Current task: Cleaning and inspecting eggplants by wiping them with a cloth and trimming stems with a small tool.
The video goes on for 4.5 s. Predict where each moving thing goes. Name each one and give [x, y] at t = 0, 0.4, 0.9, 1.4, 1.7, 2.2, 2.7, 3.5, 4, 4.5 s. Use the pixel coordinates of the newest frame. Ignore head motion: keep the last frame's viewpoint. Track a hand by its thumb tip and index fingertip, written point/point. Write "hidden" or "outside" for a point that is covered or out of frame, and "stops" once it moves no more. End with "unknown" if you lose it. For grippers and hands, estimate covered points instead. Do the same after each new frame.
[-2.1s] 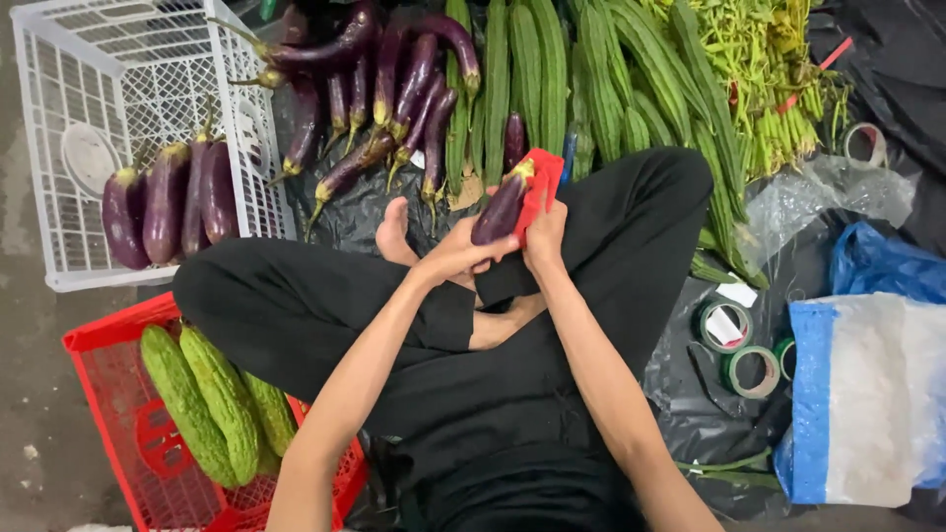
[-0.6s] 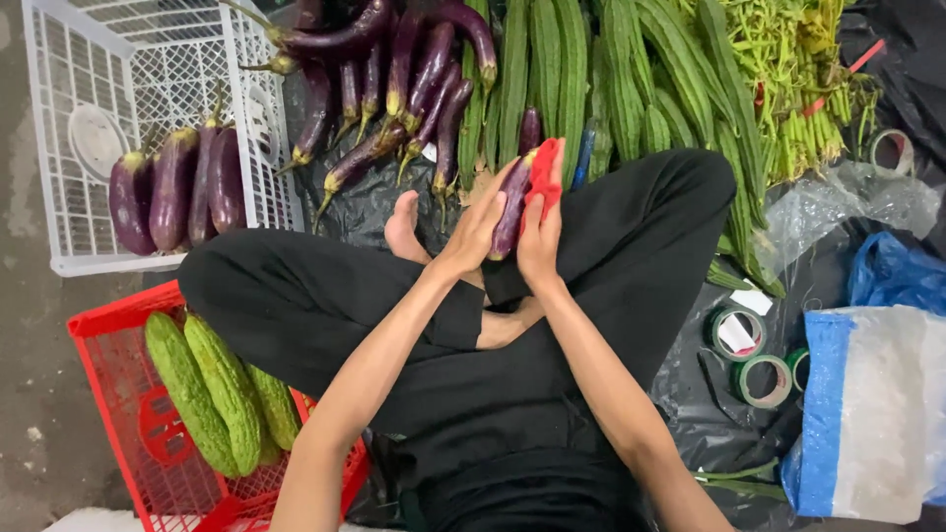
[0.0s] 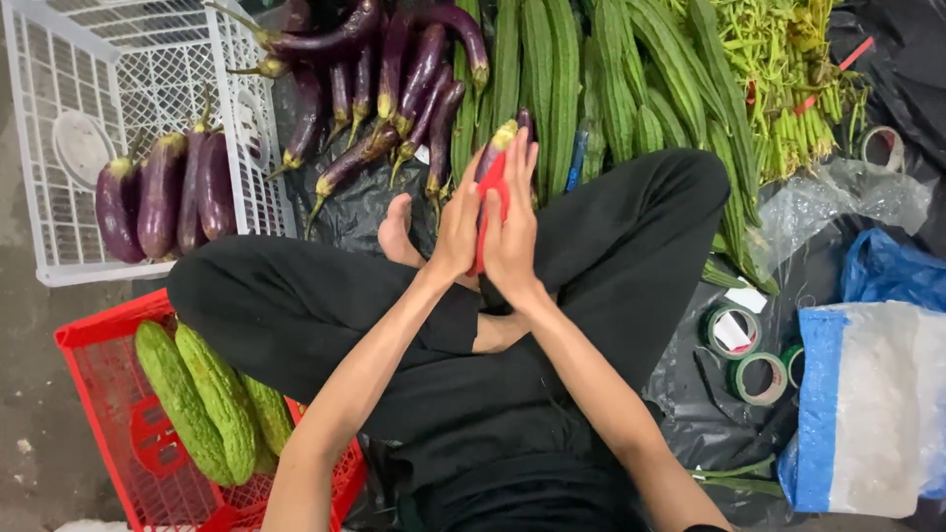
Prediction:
short purple eggplant: [492, 166] [504, 221] [505, 218] [472, 175] [496, 202] [471, 172] [525, 234] [506, 210] [489, 172] [497, 181]
red cloth: [492, 199] [531, 191] [520, 211] [475, 219] [510, 191] [470, 226] [554, 185] [526, 188] [481, 216] [484, 216]
left hand: [471, 185]/[484, 144] [492, 209]/[510, 168] [495, 214]/[511, 178] [449, 193]/[458, 165] [487, 212]/[496, 176] [443, 191]/[457, 167] [521, 232]/[533, 185] [505, 219]/[511, 175] [445, 196]/[483, 156] [467, 196]/[484, 180]
right hand: [490, 186]/[511, 138] [520, 175]/[550, 138] [537, 181]/[553, 134] [464, 239]/[472, 200] [518, 184]/[526, 154] [454, 241]/[474, 196] [570, 177]/[583, 145] [529, 184]/[543, 146] [484, 218]/[489, 176] [472, 229]/[481, 189]

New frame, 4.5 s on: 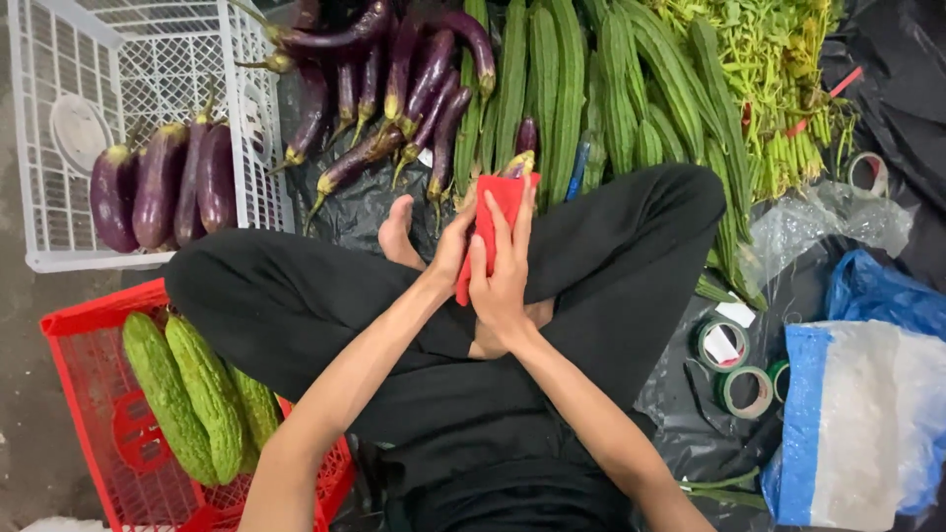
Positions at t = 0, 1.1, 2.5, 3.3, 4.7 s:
short purple eggplant: [506, 185] [520, 220] [165, 177] [182, 196] [182, 196]
red cloth: [491, 219] [533, 180] [463, 233] [460, 215] [484, 195]
curved purple eggplant: [310, 114] [310, 114] [310, 114] hidden [329, 82]
left hand: [472, 199]/[488, 183] [528, 223]/[527, 186] [193, 185]/[144, 172] [320, 101]/[325, 78] [332, 118]/[307, 97]
right hand: [478, 232]/[488, 192] [554, 171]/[546, 142] [537, 203]/[526, 192] [492, 212]/[496, 188] [476, 226]/[475, 210]

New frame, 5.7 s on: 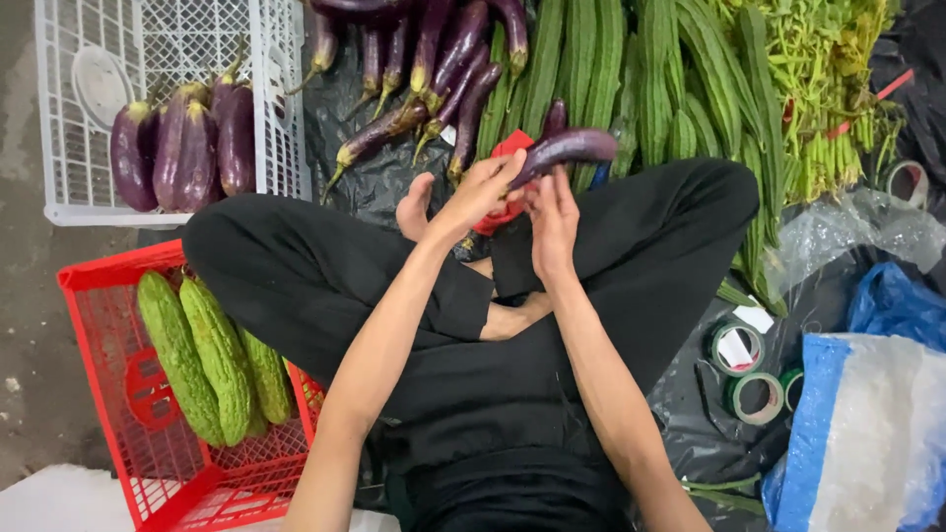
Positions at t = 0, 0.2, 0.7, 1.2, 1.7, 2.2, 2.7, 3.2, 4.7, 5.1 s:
curved purple eggplant: [559, 151] [511, 77] [336, 71] [335, 113] stops
glossy purple eggplant with long stem: [460, 49] [460, 49] [460, 49] [460, 49] [467, 189] [498, 215] [531, 227] stops
left hand: [526, 151]/[532, 174] [498, 121]/[497, 95] [348, 108]/[319, 85] [441, 132]/[430, 115] [442, 108]/[456, 118] [518, 196]/[511, 175] [564, 222]/[554, 205] [545, 213]/[552, 208] [549, 201]/[554, 213] [549, 201]/[552, 216]
right hand: [548, 182]/[558, 158] [507, 200]/[504, 174] [486, 208]/[479, 193] [485, 213]/[477, 198] [492, 218]/[547, 155] [507, 245]/[514, 222] [585, 178]/[617, 158] [595, 176]/[620, 154] [589, 171]/[612, 170] [573, 182]/[582, 156]

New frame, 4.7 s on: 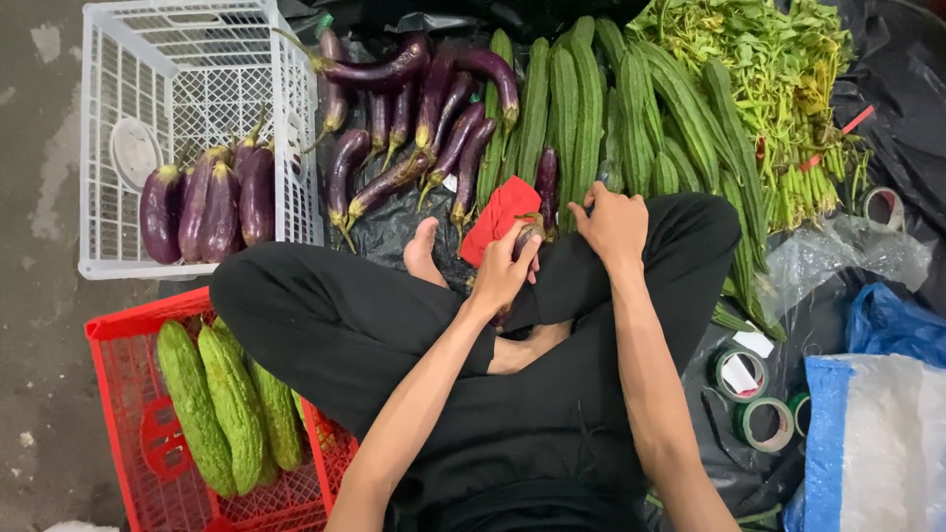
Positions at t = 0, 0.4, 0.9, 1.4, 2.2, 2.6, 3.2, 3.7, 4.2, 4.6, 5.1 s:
small blue knife: [602, 180] hidden hidden hidden hidden [594, 208] [563, 203] [549, 211] [560, 183] [560, 193] [552, 198]
left hand: [536, 236]/[542, 248] [536, 236]/[540, 250] [534, 236]/[536, 251] [536, 238]/[537, 244] [533, 236]/[535, 240] [532, 238]/[526, 232] [533, 236]/[530, 231] [534, 237]/[530, 232] [536, 240]/[524, 228] [536, 241]/[528, 230] [499, 223]/[531, 263]
right hand: [574, 209]/[594, 207] [559, 220]/[566, 196] [567, 215]/[572, 197] [587, 195]/[597, 151] [589, 197]/[590, 167] [608, 176]/[628, 158] [578, 191]/[589, 162] [557, 222]/[544, 207] [578, 193]/[553, 189] [555, 203]/[568, 193] [547, 213]/[551, 186]

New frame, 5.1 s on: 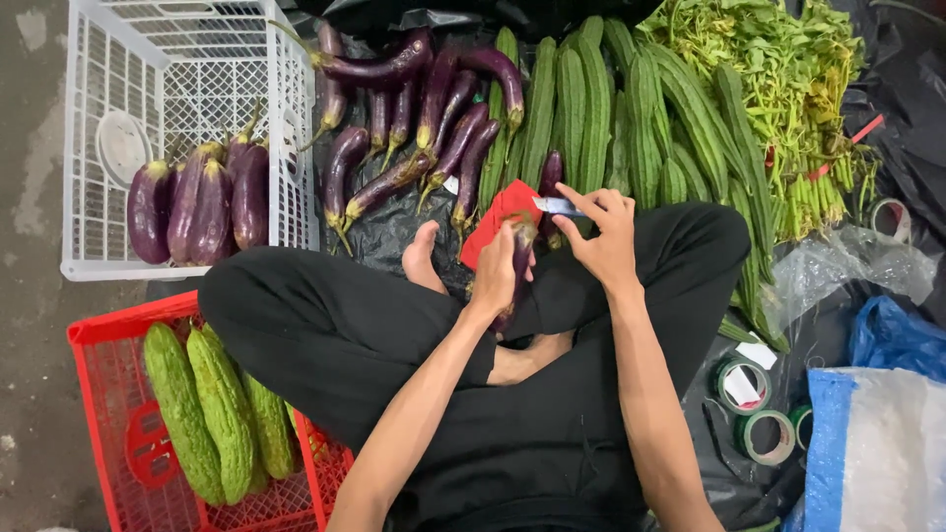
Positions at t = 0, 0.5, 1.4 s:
small blue knife: [562, 207] [564, 211] [556, 237]
left hand: [504, 227]/[535, 268] [548, 245]/[517, 212] [559, 253]/[533, 211]
right hand: [553, 216]/[558, 189] [554, 221]/[558, 196] [546, 241]/[551, 224]

